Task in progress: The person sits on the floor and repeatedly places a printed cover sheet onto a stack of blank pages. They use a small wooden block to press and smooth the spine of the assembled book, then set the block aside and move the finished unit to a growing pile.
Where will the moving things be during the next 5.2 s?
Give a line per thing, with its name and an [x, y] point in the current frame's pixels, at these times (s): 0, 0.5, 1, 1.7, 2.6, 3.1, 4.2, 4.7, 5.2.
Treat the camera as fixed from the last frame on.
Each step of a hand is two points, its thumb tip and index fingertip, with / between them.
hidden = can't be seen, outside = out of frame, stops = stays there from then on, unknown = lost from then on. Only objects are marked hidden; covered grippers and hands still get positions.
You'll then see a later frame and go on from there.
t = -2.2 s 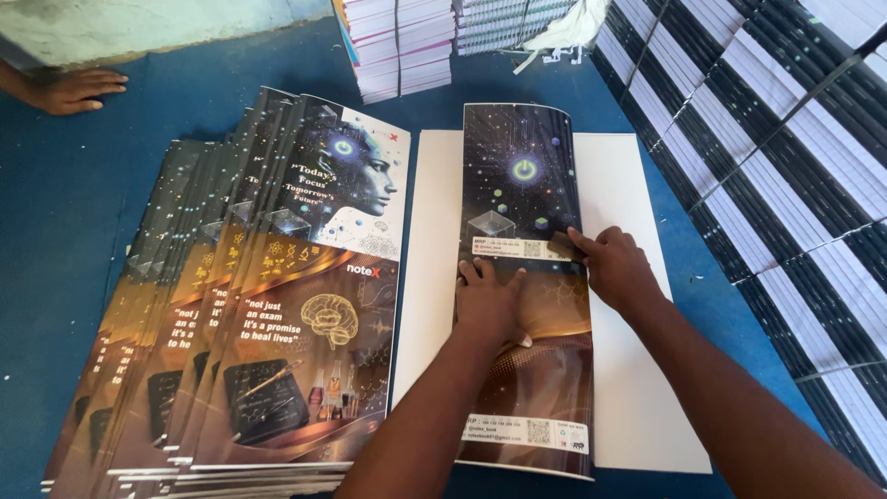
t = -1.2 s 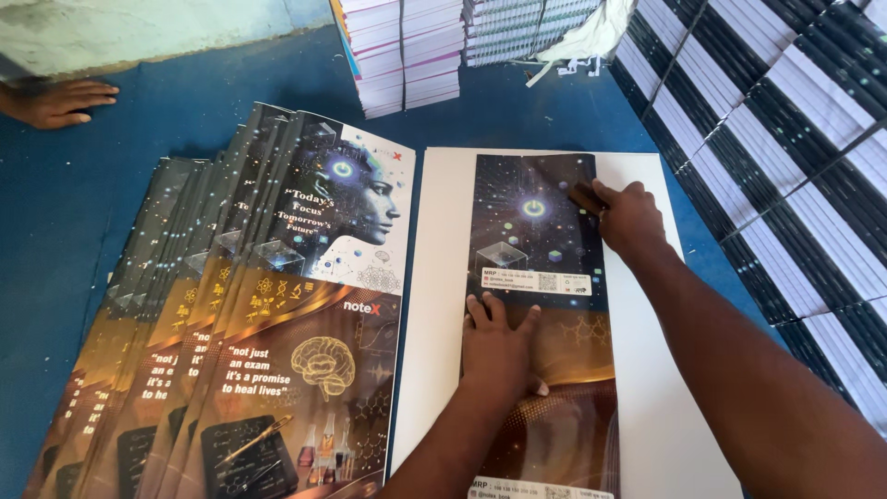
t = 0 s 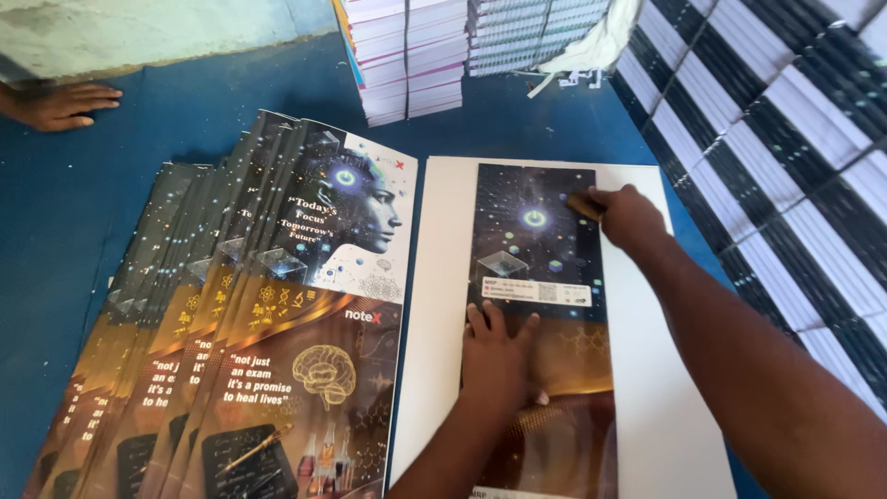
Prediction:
small wooden block: [586, 207] [588, 256] [587, 305] [588, 367] [589, 441] [588, 494] [713, 443] [791, 481] [766, 489]
left hand: [542, 406]/[533, 313] [544, 401]/[538, 309] [545, 400]/[539, 310] [544, 388]/[535, 306] [542, 389]/[530, 306] [542, 389]/[530, 304] [539, 371]/[530, 321] [580, 382]/[564, 355] [634, 409]/[576, 338]
right hand: [606, 210]/[590, 190] [600, 254]/[587, 240] [606, 311]/[585, 291] [609, 382]/[593, 357] [617, 470]/[590, 431] outside/[590, 483] [714, 455]/[691, 422] [815, 493]/[791, 474] [714, 433]/[747, 447]

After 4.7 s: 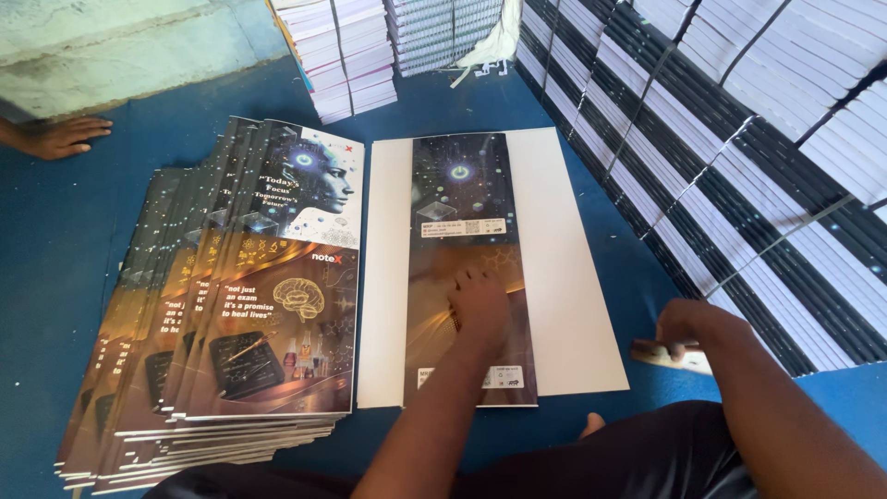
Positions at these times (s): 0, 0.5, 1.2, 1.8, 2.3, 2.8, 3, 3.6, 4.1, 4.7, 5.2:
folded notebook with glossy printed cover: [467, 261] [465, 263] [418, 239] [335, 250] [299, 259] [297, 265] [297, 270] [286, 263] stops
small wooden block: [668, 356] [651, 368] stops
sheaf of large blank white sheets: [541, 258] [541, 258] [541, 258] [541, 258] [541, 258] [541, 258] [541, 258] [541, 258] [461, 278] stops
left hand: [498, 297]/[485, 281] [530, 302]/[487, 261] [442, 242]/[427, 198] [309, 246]/[289, 208] [269, 267]/[264, 240] [296, 308]/[246, 264] [285, 303]/[255, 265] [379, 313]/[370, 304] [383, 297]/[369, 288] [368, 307]/[356, 295] [383, 305]/[364, 292]
right hand: [677, 355]/[665, 348] [605, 325]/[631, 333] [578, 314]/[594, 316] [589, 315]/[605, 318] [594, 324]/[614, 325] [592, 322]/[613, 325] [591, 324]/[613, 326] [590, 323]/[615, 324] [585, 315]/[606, 323] [582, 325]/[604, 314] [578, 308]/[604, 306]

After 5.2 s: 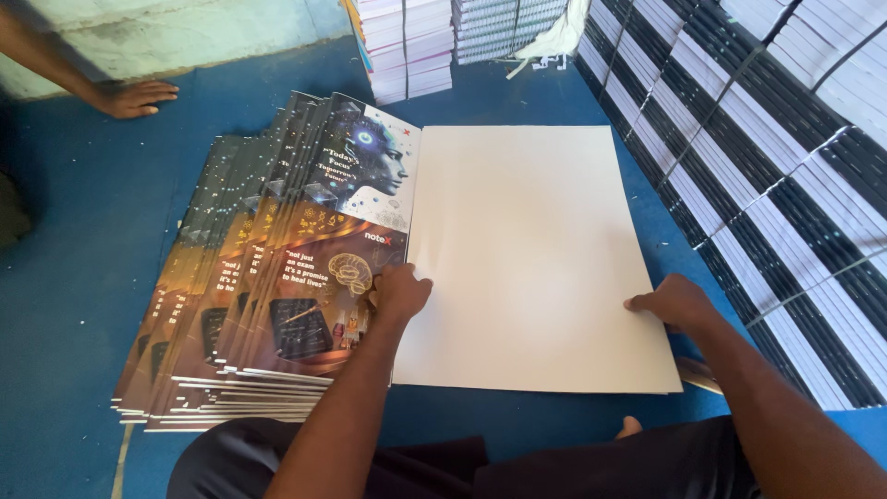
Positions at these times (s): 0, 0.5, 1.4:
left hand: [430, 283]/[412, 270] [421, 272]/[408, 259] [417, 263]/[412, 267]
right hand: [627, 306]/[653, 307] [629, 298]/[652, 287] [642, 264]/[644, 269]

